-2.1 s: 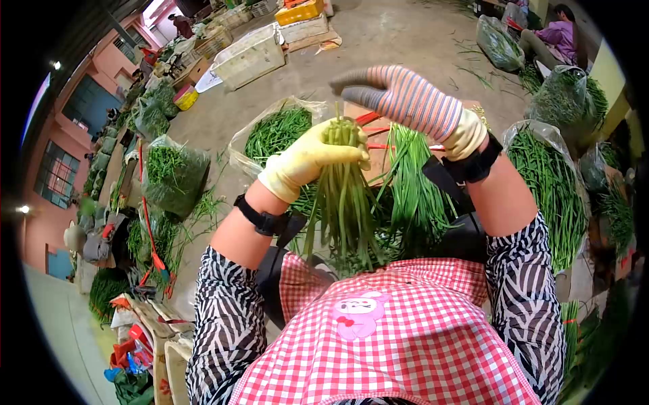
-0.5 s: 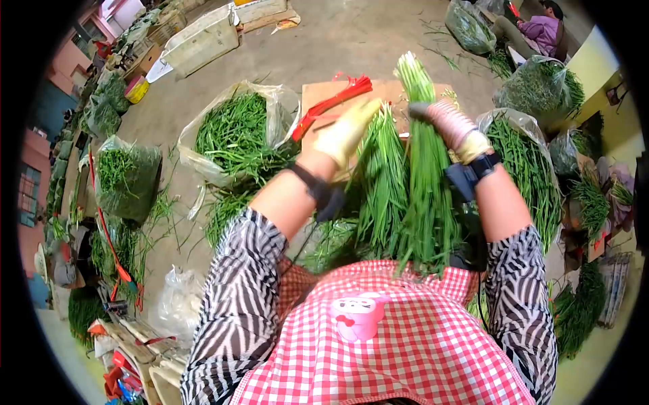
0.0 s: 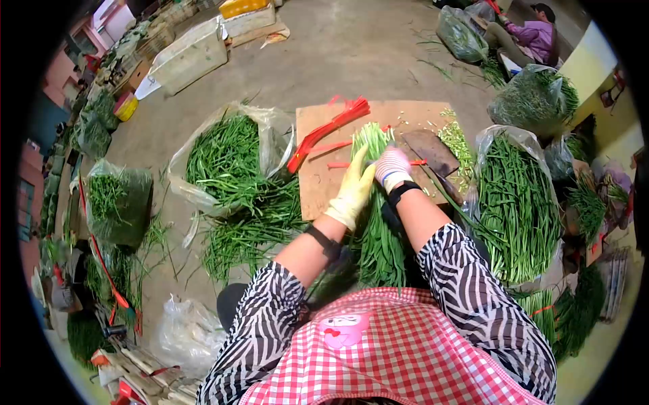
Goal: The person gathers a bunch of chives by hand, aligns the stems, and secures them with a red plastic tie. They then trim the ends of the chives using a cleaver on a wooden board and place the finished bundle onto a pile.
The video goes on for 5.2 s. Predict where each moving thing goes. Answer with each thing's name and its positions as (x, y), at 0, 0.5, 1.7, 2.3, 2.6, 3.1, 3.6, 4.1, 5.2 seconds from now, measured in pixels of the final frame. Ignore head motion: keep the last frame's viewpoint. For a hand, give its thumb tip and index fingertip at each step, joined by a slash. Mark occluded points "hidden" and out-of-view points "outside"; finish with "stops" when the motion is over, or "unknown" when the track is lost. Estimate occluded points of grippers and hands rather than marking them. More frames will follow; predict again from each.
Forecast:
bunch of green chives: (381, 208) (403, 213) (456, 256) stops
bunch of green chives: hidden hidden hidden hidden hidden (514, 246) (526, 246) (531, 241) (534, 231)
left hand: (376, 167)/(369, 147) (393, 183)/(396, 162) (504, 236)/(516, 230) (517, 240)/(526, 236) (500, 255)/(530, 250) (495, 262)/(517, 269) (523, 250)/(530, 247) (531, 245)/(537, 240) (530, 244)/(537, 237)
right hand: (372, 163)/(391, 150) (526, 195)/(523, 186) (533, 256)/(533, 257) (533, 274)/(531, 275) (519, 275)/(523, 271) (506, 282)/(509, 271) (526, 267)/(532, 264) (521, 260)/(539, 252) (533, 251)/(538, 242)

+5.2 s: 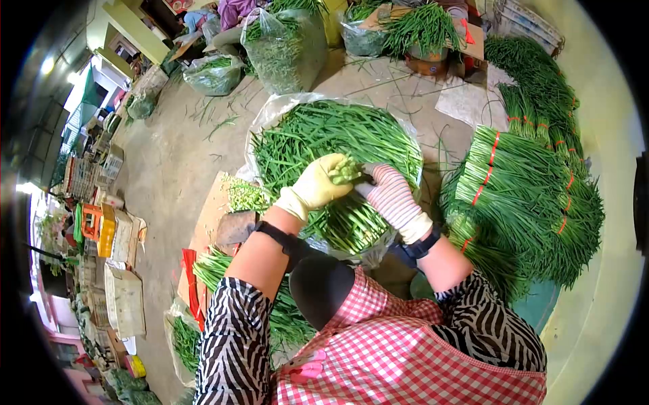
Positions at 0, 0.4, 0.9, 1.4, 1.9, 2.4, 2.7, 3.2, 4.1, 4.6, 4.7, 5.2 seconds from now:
bunch of green chives: (340, 174) (345, 168) (316, 162) (112, 243) (152, 374) (194, 387) (270, 369) (308, 343) (224, 399) (213, 387) (213, 387) (224, 393)
left hand: (351, 187)/(352, 170) (355, 181)/(361, 158) (300, 138)/(298, 116) (37, 188)/(42, 173) (89, 341)/(84, 333) (179, 395)/(175, 373) (238, 374)/(253, 351) (279, 342)/(302, 332) (227, 402)/(218, 386) (244, 390)/(236, 373) (248, 389)/(236, 374) (243, 400)/(240, 391)
right hand: (364, 185)/(362, 168) (365, 176)/(368, 153) (349, 221)/(362, 186) (353, 232)/(359, 198) (132, 381)/(125, 349) (175, 395)/(178, 387) (248, 388)/(241, 366) (279, 358)/(291, 344) (212, 390)/(205, 376) (200, 393)/(196, 387) (197, 392)/(193, 385) (162, 337)/(165, 324)

